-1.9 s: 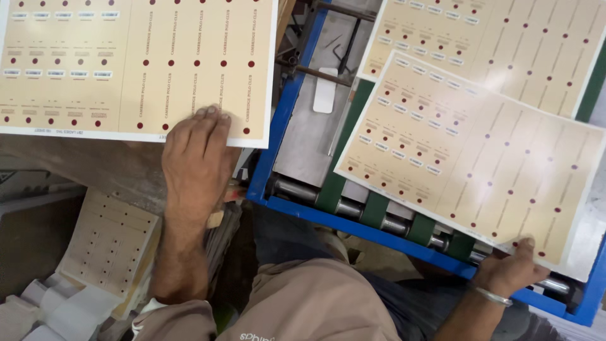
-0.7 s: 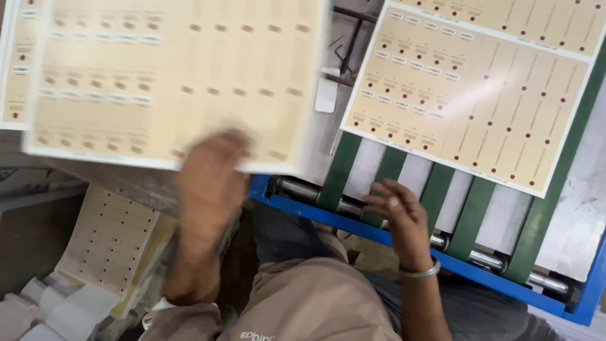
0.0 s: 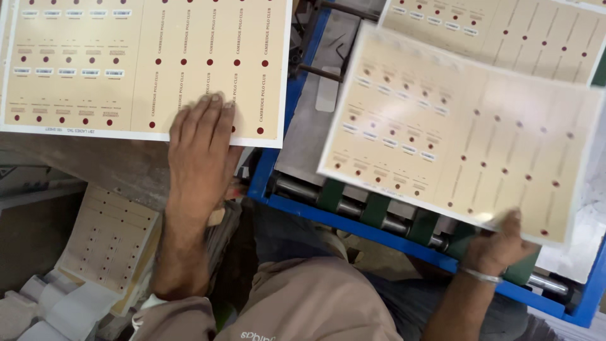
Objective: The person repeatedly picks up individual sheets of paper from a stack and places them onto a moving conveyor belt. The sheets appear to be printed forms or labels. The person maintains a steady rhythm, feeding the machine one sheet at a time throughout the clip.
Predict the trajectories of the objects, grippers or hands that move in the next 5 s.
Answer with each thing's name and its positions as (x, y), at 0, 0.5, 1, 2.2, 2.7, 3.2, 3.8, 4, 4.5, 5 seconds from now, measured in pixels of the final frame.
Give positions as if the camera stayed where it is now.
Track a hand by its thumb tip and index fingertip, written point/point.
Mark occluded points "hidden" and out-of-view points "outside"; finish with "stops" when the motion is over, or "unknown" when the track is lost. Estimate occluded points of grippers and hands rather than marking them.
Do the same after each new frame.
cream printed label sheet: (461, 135) (461, 153) (532, 19) (532, 19) (532, 19) (532, 19) (532, 19) (532, 19) (532, 19) hidden
cream printed label sheet: (142, 62) (157, 73) (156, 70) (468, 145) (456, 138) hidden hidden hidden hidden hidden
cream printed label sheet: hidden hidden hidden (137, 48) (121, 53) (63, 75) (221, 172) (349, 166) (486, 169) (476, 149)
left hand: (237, 141)/(229, 106) (223, 143)/(232, 129) (227, 158)/(231, 126) (218, 137)/(225, 111) (214, 134)/(220, 118) (209, 151)/(207, 129) (307, 236)/(316, 215) (330, 246)/(330, 209) (220, 156)/(229, 139) (221, 159)/(216, 132)
right hand: (514, 211)/(531, 200) (512, 222)/(526, 213) (466, 198)/(459, 189) (522, 230)/(536, 226) (513, 209)/(521, 199) (424, 240)/(415, 226) (368, 263)/(361, 231) (433, 214)/(432, 218) (536, 239)/(542, 235) (521, 217)/(517, 209)

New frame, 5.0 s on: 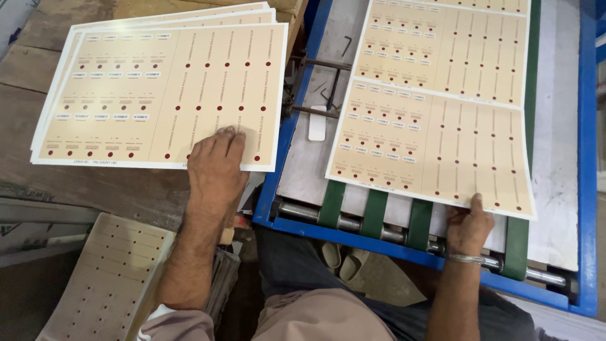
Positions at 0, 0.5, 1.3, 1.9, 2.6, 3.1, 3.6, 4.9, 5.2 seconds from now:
cream printed label sheet: (431, 144) (441, 20) (441, 20) (441, 20) (441, 20) (441, 20) (441, 20) hidden hidden
cream printed label sheet: (165, 97) (224, 125) (443, 163) (430, 153) (442, 20) stops
cream printed label sheet: hidden (97, 78) (97, 78) (165, 98) (223, 117) (398, 135) (426, 171) (426, 55) (426, 55)
cream printed label sheet: hidden hidden hidden hidden (96, 77) (96, 77) (158, 93) (286, 132) (413, 138)
left hand: (243, 156)/(242, 133) (281, 178)/(290, 151) (242, 152)/(248, 136) (239, 154)/(238, 138) (302, 192)/(310, 161) (259, 166)/(242, 130) (233, 154)/(232, 132) (329, 209)/(329, 172) (246, 149)/(235, 120)
right hand: (478, 195)/(475, 191) (385, 210)/(375, 190) (517, 227)/(527, 223) (507, 210)/(504, 204) (367, 211)/(358, 190) (481, 197)/(491, 187) (503, 231)/(510, 225) (395, 191)/(398, 183) (494, 202)/(505, 191)

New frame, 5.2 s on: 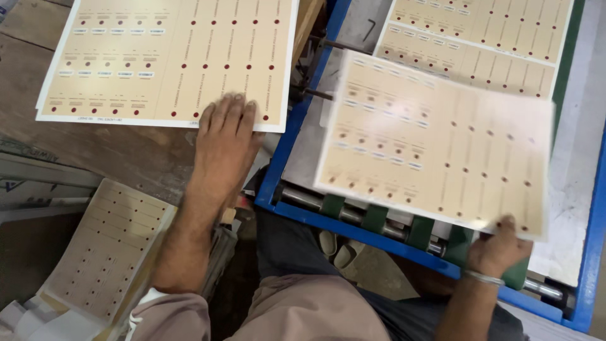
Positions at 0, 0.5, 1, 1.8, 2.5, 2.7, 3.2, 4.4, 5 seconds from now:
cream printed label sheet: (437, 144) (441, 170) (470, 52) (470, 52) (470, 52) (470, 52) (470, 52) (470, 52) hidden
cream printed label sheet: (170, 55) (185, 60) (184, 62) (358, 115) (439, 165) (440, 155) (483, 40) stops
cream printed label sheet: hidden hidden hidden (177, 62) (177, 62) (185, 70) (186, 56) (449, 170) (444, 148)
left hand: (260, 136)/(252, 105) (242, 132)/(251, 117) (252, 138)/(246, 107) (310, 164)/(304, 125) (243, 131)/(253, 111) (247, 132)/(255, 115) (242, 141)/(252, 113) (245, 128)/(254, 109) (251, 133)/(255, 112)
right hand: (506, 216)/(519, 206) (504, 241)/(514, 237) (466, 222)/(455, 213) (451, 194)/(470, 179) (496, 239)/(505, 232) (496, 228)/(502, 221) (451, 219)/(443, 210) (511, 242)/(525, 243) (497, 219)/(492, 209)

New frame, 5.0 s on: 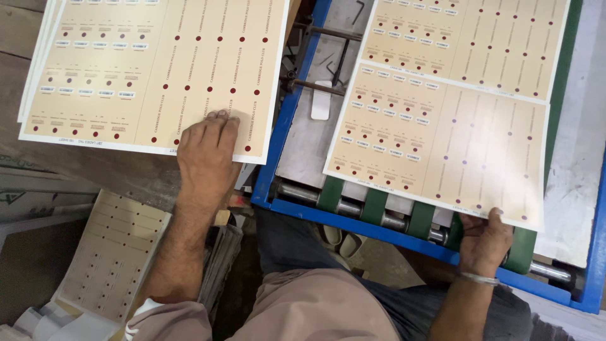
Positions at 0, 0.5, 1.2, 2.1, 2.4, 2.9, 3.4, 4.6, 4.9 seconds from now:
cream printed label sheet: (438, 142) (466, 38) (466, 38) (466, 38) (466, 38) (466, 38) (466, 38) hidden hidden
cream printed label sheet: (156, 73) (197, 91) (447, 148) (437, 137) (459, 35) stops
cream printed label sheet: hidden (151, 62) (151, 62) (151, 62) (154, 65) (283, 117) (463, 150) (458, 31) (458, 31)
cream printed label sheet: hidden hidden hidden hidden hidden (106, 62) (106, 62) (148, 68) (272, 106)
left hand: (234, 139)/(235, 118) (268, 176)/(277, 137) (229, 127)/(231, 98) (236, 143)/(228, 117) (217, 146)/(225, 114) (350, 225)/(354, 181) (233, 133)/(234, 107) (201, 131)/(205, 105) (330, 197)/(342, 174)
right hand: (499, 208)/(495, 198) (399, 202)/(393, 181) (508, 210)/(519, 205) (497, 200)/(489, 191) (451, 207)/(441, 199) (372, 196)/(371, 181) (524, 213)/(537, 213) (443, 204)/(435, 195) (368, 206)/(364, 181)

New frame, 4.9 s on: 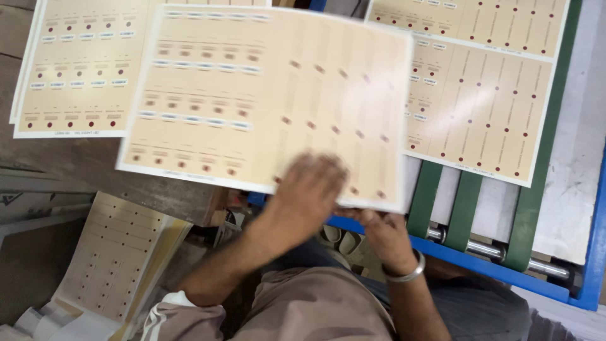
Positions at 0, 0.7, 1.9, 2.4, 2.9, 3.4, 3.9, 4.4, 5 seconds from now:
cream printed label sheet: (270, 104) (454, 150) (460, 34) (460, 34) (460, 34) (460, 34) (460, 34) (460, 34) hidden
cream printed label sheet: (85, 62) (85, 62) (220, 75) (400, 120) (445, 163) (436, 137) (457, 27) stops
cream printed label sheet: hidden hidden (58, 61) (58, 61) (150, 65) (149, 66) (230, 87) (389, 125) (436, 160)
cream printed label sheet: hidden hidden hidden hidden hidden hidden (62, 56) (62, 56) (146, 62)
left hand: (330, 196)/(342, 172) (223, 130)/(232, 108) (268, 166)/(285, 135) (264, 153)/(250, 114) (224, 134)/(233, 115) (230, 138)/(237, 114) (306, 180)/(319, 154) (271, 154)/(264, 122) (225, 133)/(232, 113)
right hand: (368, 205)/(365, 179) (517, 221)/(526, 220) (385, 202)/(378, 182) (481, 188)/(494, 180) (506, 229)/(515, 222) (483, 204)/(483, 192) (378, 203)/(372, 181) (487, 197)/(493, 189) (512, 231)/(520, 223)

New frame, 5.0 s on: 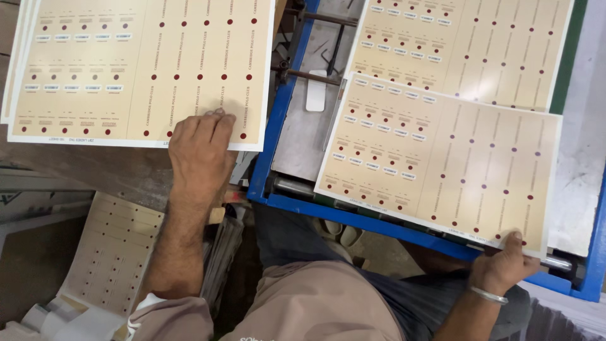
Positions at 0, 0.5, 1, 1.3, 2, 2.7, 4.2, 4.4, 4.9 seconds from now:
cream printed label sheet: (438, 161) (435, 134) (452, 37) (452, 37) (452, 37) (452, 37) hidden hidden hidden
cream printed label sheet: (140, 66) (140, 69) (254, 106) (344, 116) (434, 163) (435, 132) (486, 36) stops
cream printed label sheet: hidden hidden (65, 59) (65, 59) (141, 56) (128, 68) (446, 158) (441, 152) (448, 124)
cream printed label sheet: hidden hidden hidden hidden hidden hidden (125, 63) (131, 65) (133, 74)
left hand: (223, 137)/(229, 116) (223, 141)/(232, 118) (319, 190)/(335, 164) (305, 177)/(299, 139) (220, 125)/(228, 109) (213, 131)/(216, 112) (221, 126)/(227, 112) (229, 127)/(223, 111) (220, 157)/(213, 117)
right hand: (514, 231)/(523, 224) (469, 206)/(464, 196) (373, 201)/(369, 179) (443, 186)/(453, 174) (502, 226)/(511, 218) (490, 194)/(485, 183) (523, 228)/(533, 227) (519, 222)/(527, 214) (465, 217)/(457, 206)

